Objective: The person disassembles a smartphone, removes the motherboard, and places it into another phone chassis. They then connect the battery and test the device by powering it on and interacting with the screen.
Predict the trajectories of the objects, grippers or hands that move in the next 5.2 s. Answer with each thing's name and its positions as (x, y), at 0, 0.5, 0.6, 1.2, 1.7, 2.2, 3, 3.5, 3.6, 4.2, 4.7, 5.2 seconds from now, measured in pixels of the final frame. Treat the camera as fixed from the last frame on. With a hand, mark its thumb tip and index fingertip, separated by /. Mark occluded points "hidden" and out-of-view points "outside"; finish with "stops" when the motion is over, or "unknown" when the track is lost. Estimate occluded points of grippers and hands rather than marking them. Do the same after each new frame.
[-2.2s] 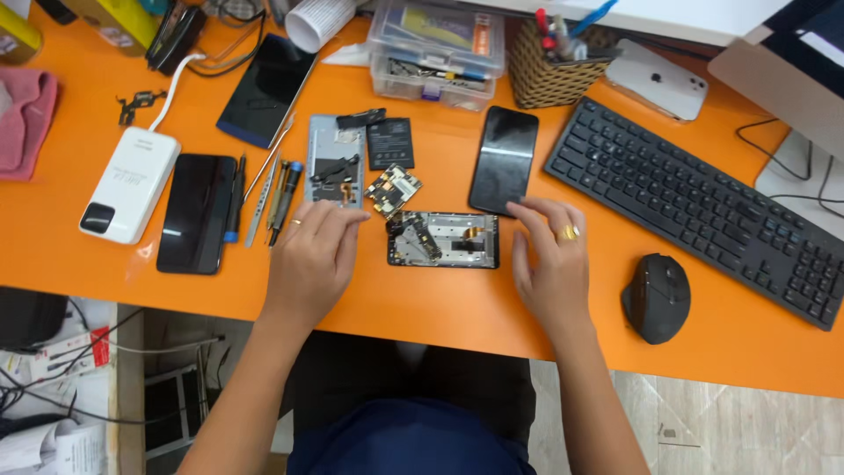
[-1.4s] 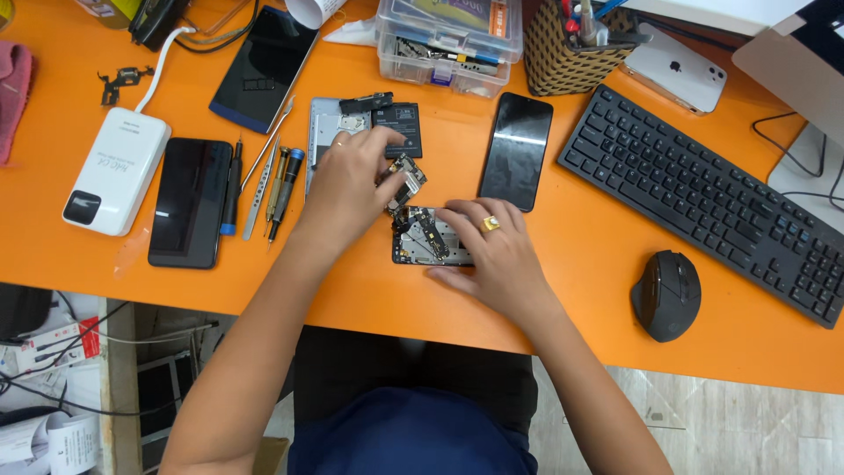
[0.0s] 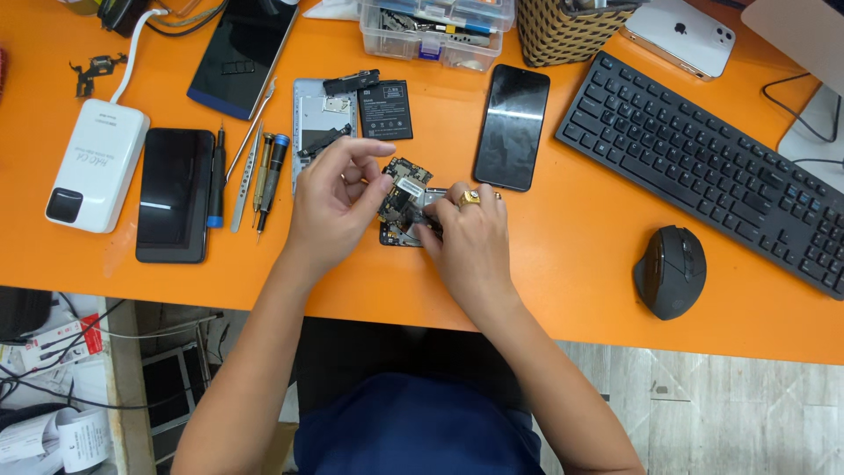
phone motherboard with white label: (405, 189) (393, 215) (393, 210) (446, 100) (467, 132) (508, 111) (505, 114) (501, 113) (499, 113) (487, 115) (486, 113) (469, 134)
small sub-board with black flex cable: (425, 222) (443, 216) (441, 187) (505, 126) (502, 143) (499, 159) (514, 155) (512, 161) (507, 165) hidden hidden hidden
left hand: (385, 175)/(393, 145) (373, 200)/(374, 175) (371, 192)/(371, 170) (429, 71)/(431, 60) (456, 107)/(455, 100) (483, 138)/(482, 137) (468, 131)/(471, 132) (496, 166)/(491, 168) (494, 164)/(491, 166) (487, 166)/(474, 169) (483, 172)/(475, 174) (465, 123)/(472, 103)
right hand: (424, 228)/(432, 214) (426, 219)/(427, 194) (449, 198)/(447, 164) (506, 121)/(495, 90) (476, 143)/(470, 147) (515, 128)/(521, 136) (508, 130)/(500, 120) (506, 130)/(508, 136) (504, 132)/(506, 138) (496, 135)/(497, 141) (499, 133)/(500, 139) (473, 146)/(476, 147)

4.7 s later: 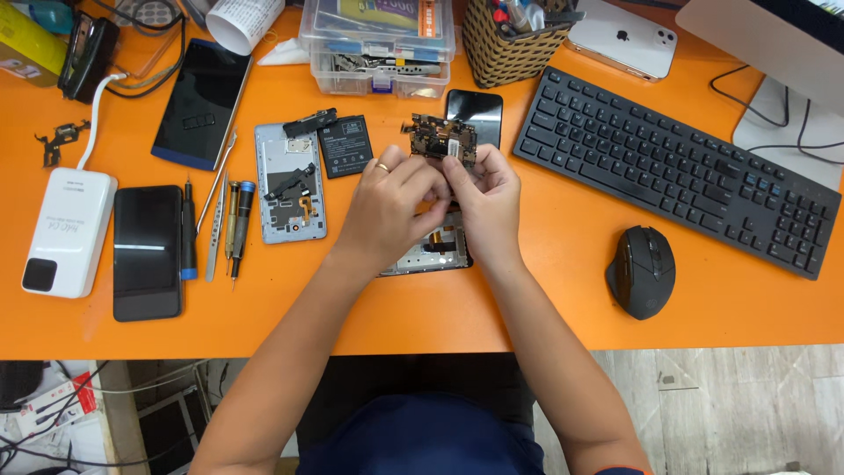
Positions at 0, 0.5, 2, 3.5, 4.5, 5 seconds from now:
phone motherboard with white label: (442, 139) (426, 162) (360, 123) (360, 131) stops
small sub-board with black flex cable: hidden hidden (490, 156) (524, 198) (493, 213) (456, 225)
black smartphone: (473, 124) (473, 124) (473, 124) (473, 124) (218, 165) outside
left hand: (443, 198)/(434, 201) (415, 155)/(419, 136) (350, 116)/(341, 110) (398, 183)/(413, 176) (241, 179)/(229, 142) outside
right hand: (454, 159)/(457, 163) (430, 174)/(434, 174) (501, 144)/(503, 135) (533, 188)/(541, 177) (503, 199)/(508, 183) (465, 214)/(465, 204)

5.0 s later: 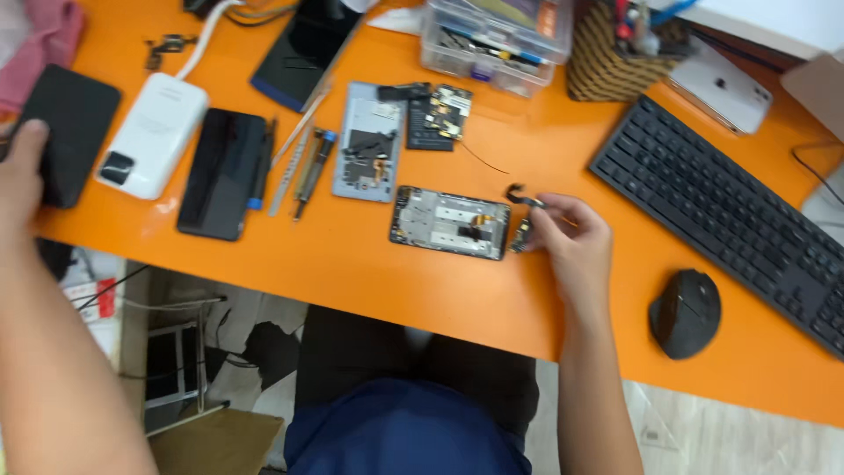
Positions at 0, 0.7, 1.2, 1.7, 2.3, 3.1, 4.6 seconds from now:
small sub-board with black flex cable: (522, 220) (507, 217) stops
black smartphone: (63, 135) (101, 135) stops
left hand: (39, 123)/(43, 124) (423, 190)/(435, 160) (486, 199)/(491, 192) (482, 201)/(483, 195) (483, 201)/(487, 193) stops
right hand: (535, 211)/(536, 202) (513, 207)/(515, 196) (510, 211)/(515, 191) (502, 267)/(530, 198) (500, 260)/(511, 226) (497, 255)/(507, 228) (498, 252)/(503, 235)

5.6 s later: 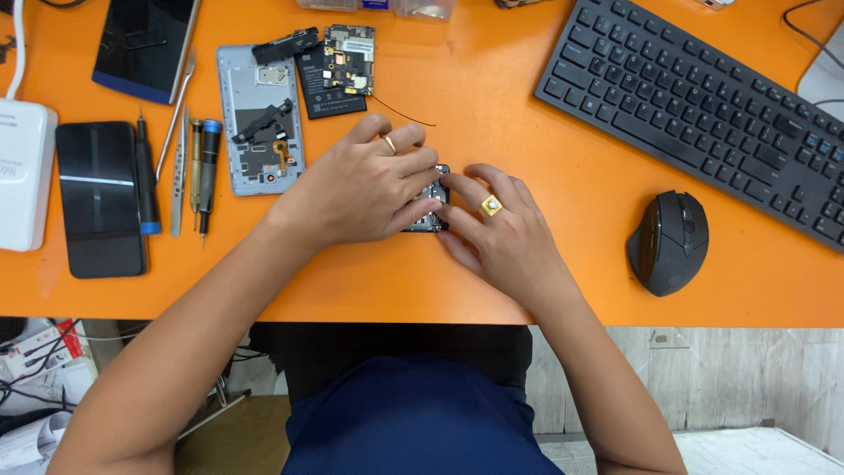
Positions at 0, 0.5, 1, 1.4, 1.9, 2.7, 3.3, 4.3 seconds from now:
phone motherboard with white label: (350, 59) (350, 59) (350, 59) (350, 59) (350, 59) (350, 59) (350, 59) (359, 79)
open phone chassis: (419, 211) (419, 211) (419, 211) (393, 202) (405, 193) (418, 191) (422, 186) (435, 186)
left hand: (440, 199)/(419, 182) (441, 193)/(421, 184) (359, 185)/(365, 162) (393, 200)/(385, 199) (399, 212)/(402, 206) (275, 108)/(265, 101) (313, 93)/(311, 76) (366, 108)/(356, 46)
right hand: (442, 227)/(447, 212) (438, 229)/(442, 210) (432, 228)/(443, 209) (442, 224)/(453, 206) (440, 247)/(464, 227) (399, 242)/(421, 207) (392, 232)/(460, 151) (440, 259)/(452, 155)

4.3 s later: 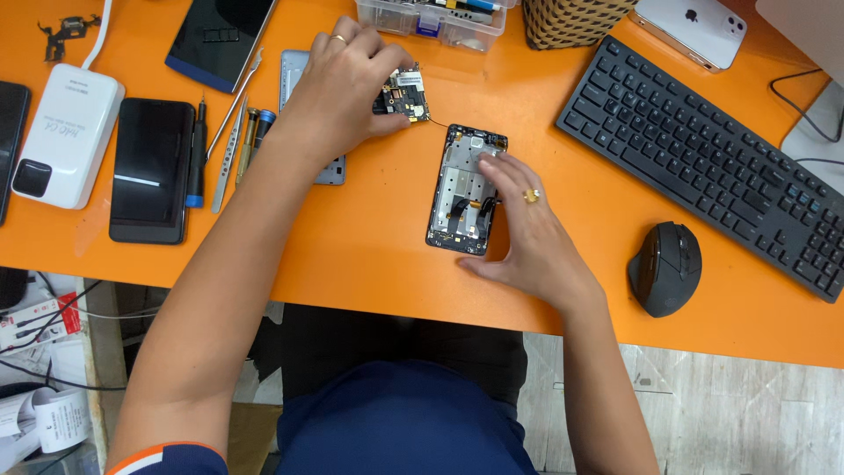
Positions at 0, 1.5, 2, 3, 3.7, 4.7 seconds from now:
phone motherboard with white label: (402, 94) (396, 172) (381, 156) (325, 118) (379, 118) (379, 118)
open phone chassis: (467, 189) (451, 183) (446, 186) (444, 198) (446, 205) (446, 205)
left hand: (403, 120)/(404, 65) (387, 193)/(397, 151) (375, 185)/(377, 131) (346, 147)/(308, 103) (378, 165)/(380, 155) (376, 160)/(380, 129)
right hand: (458, 260)/(482, 166) (494, 208)/(486, 215) (456, 230)/(478, 161) (408, 233)/(405, 197) (412, 230)/(401, 191) (415, 231)/(408, 199)

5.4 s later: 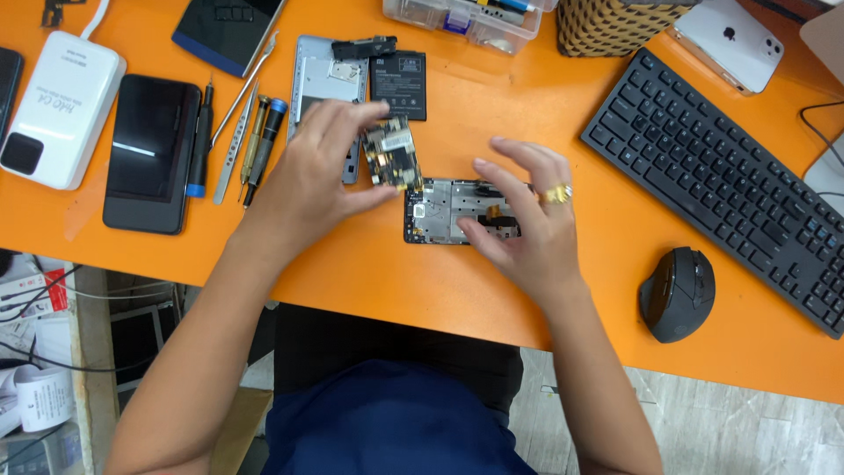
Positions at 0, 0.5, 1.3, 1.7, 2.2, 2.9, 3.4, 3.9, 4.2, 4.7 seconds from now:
phone motherboard with white label: (390, 154) (421, 195) (456, 197) (432, 213) stops
left hand: (395, 192)/(385, 110) (421, 230)/(428, 159) (426, 256)/(423, 237) (424, 258)/(425, 253) (420, 257)/(432, 251) (396, 237)/(404, 231) (412, 243)/(411, 214) stops
right hand: (458, 212)/(477, 166) (435, 228)/(432, 177) (469, 229)/(483, 180) (453, 242)/(449, 193) (450, 241)/(446, 193) (446, 239)/(445, 202) (444, 239)/(445, 204) (451, 246)/(449, 209) stops

